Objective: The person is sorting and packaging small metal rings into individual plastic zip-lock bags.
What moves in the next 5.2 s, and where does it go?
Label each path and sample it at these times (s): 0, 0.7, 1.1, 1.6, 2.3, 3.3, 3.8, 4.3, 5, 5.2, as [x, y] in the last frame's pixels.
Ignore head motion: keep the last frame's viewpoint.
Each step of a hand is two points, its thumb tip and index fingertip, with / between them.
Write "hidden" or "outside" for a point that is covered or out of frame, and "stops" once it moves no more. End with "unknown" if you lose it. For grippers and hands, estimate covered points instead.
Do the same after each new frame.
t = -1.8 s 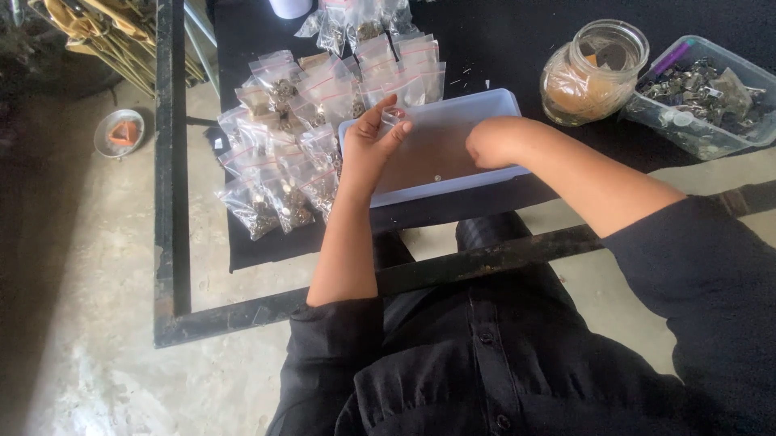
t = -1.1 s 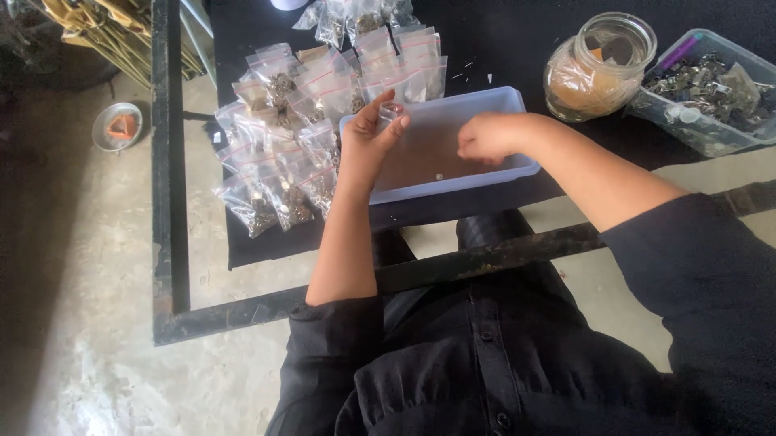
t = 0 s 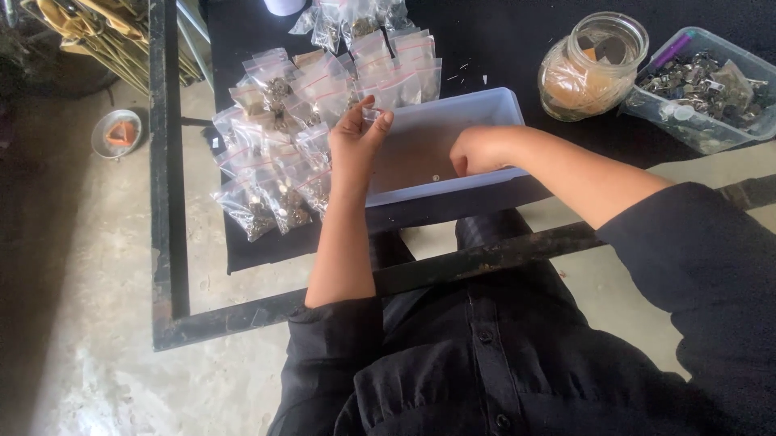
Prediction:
small clear zip-lock bag: [370, 122] [403, 141] [396, 142] [395, 140] [396, 139] [408, 147] [395, 142] [394, 141] [390, 135] [390, 136]
left hand: [391, 115]/[378, 108] [434, 152]/[422, 126] [417, 141]/[403, 111] [417, 137]/[400, 107] [420, 136]/[404, 108] [438, 156]/[426, 126] [419, 137]/[402, 110] [416, 136]/[399, 108] [402, 129]/[386, 104] [405, 128]/[388, 102]
right hand: [474, 183]/[462, 181] [409, 124]/[401, 122] [456, 140]/[454, 147] [451, 183]/[450, 183] [482, 178]/[473, 177] [419, 129]/[414, 132] [466, 168]/[471, 170] [444, 186]/[442, 176] [437, 177]/[434, 168] [446, 182]/[443, 179]

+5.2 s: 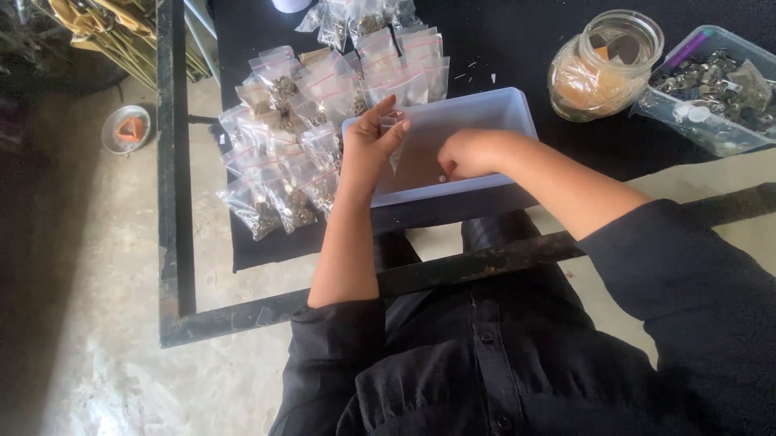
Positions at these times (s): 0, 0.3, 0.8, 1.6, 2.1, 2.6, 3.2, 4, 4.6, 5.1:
left hand: [411, 127]/[394, 100] [413, 128]/[396, 101] [414, 127]/[397, 101] [414, 127]/[397, 102] [412, 127]/[395, 102] [410, 129]/[395, 105] [413, 124]/[396, 100] [401, 121]/[381, 105] [404, 127]/[385, 106] [425, 143]/[407, 110]
right hand: [452, 182]/[449, 179] [444, 179]/[441, 175] [445, 184]/[444, 186] [488, 178]/[480, 175] [488, 176]/[482, 175] [479, 184]/[473, 185] [498, 188]/[493, 182] [480, 174]/[476, 173] [502, 148]/[500, 153] [480, 146]/[490, 149]

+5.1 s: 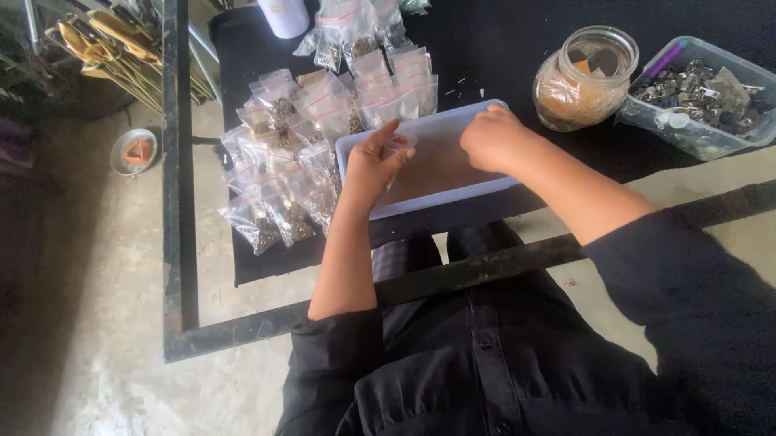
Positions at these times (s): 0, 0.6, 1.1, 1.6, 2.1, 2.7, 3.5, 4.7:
right hand: [472, 156]/[482, 159] [444, 141]/[455, 148] [466, 191]/[463, 189] [483, 181]/[479, 184] [445, 145]/[448, 142] [457, 158]/[463, 164] [453, 176]/[462, 177] [465, 188]/[462, 185]

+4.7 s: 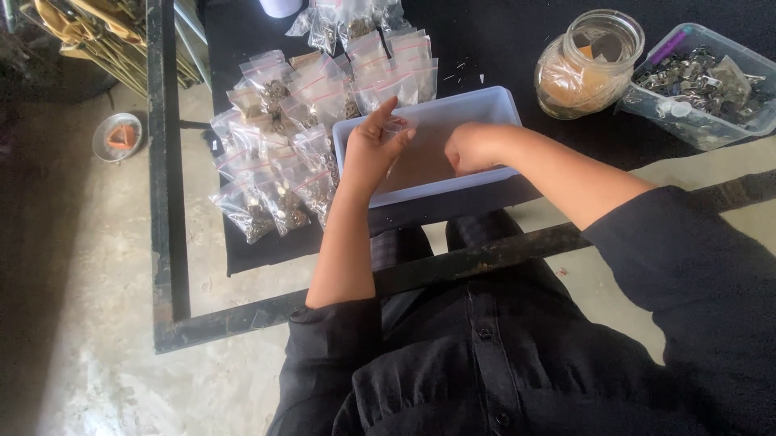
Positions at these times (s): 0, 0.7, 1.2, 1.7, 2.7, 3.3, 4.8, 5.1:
small clear zip-lock bag: [395, 136] [400, 135] [397, 134] [400, 135] [397, 139] [396, 135] [409, 138] [412, 154]
right hand: [463, 176]/[460, 173] [438, 123]/[440, 130] [470, 180]/[478, 175] [460, 135]/[470, 141] [502, 156]/[502, 162] [506, 140]/[498, 148] [419, 114]/[419, 118] [424, 144]/[404, 128]

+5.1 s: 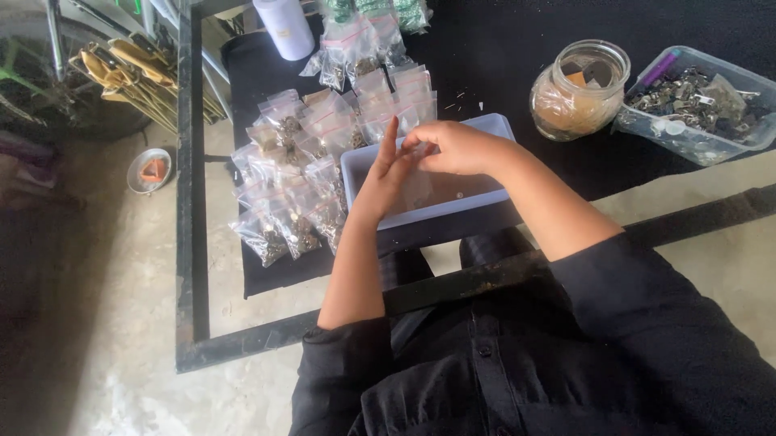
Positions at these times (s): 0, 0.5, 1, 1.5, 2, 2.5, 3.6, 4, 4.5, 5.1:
small clear zip-lock bag: [415, 177] [417, 179] [420, 172] [430, 89] [400, 115] [424, 109] stops
clear container of metal parts: [695, 104] [695, 104] [695, 104] [695, 104] [695, 104] [695, 104] [695, 104] [705, 103] [704, 102] [710, 107]
left hand: [413, 156]/[397, 117] [422, 168]/[422, 166] [420, 158]/[419, 156] [433, 179]/[434, 168] [434, 214]/[392, 226] [417, 222]/[390, 221] [415, 220]/[409, 212] stops
right hand: [426, 167]/[406, 153] [425, 170]/[423, 164] [425, 168]/[426, 163] [453, 84]/[447, 80] [414, 116]/[416, 116] [457, 182]/[467, 193] outside [747, 112]/[745, 123] outside [764, 127]/[766, 113]

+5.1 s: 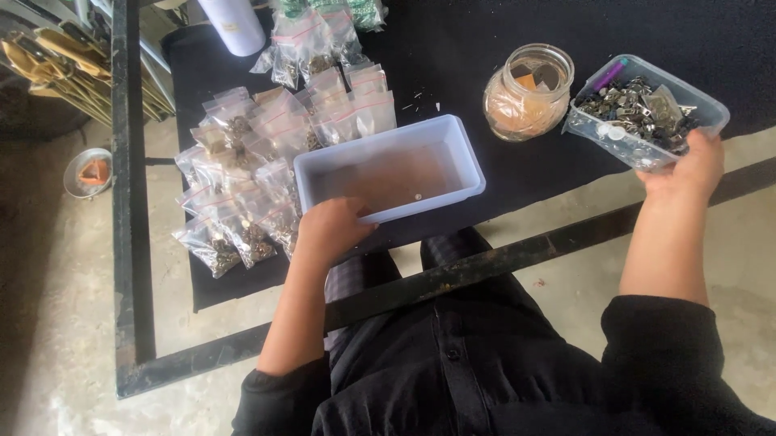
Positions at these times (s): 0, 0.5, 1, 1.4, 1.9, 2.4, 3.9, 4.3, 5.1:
left hand: [370, 226]/[364, 221] [369, 225]/[363, 219] [373, 225]/[365, 215] [372, 226]/[366, 212] [374, 229]/[367, 216] [372, 226]/[366, 214] [371, 228]/[363, 219] [380, 228]/[364, 219] [444, 215]/[447, 196]
right hand: [692, 133]/[693, 119] [704, 125]/[680, 129] [596, 127]/[602, 104] [582, 145]/[570, 141] [565, 138]/[563, 128] [559, 148]/[557, 141] [643, 100]/[636, 91] [559, 70]/[554, 70] [531, 88]/[528, 96]

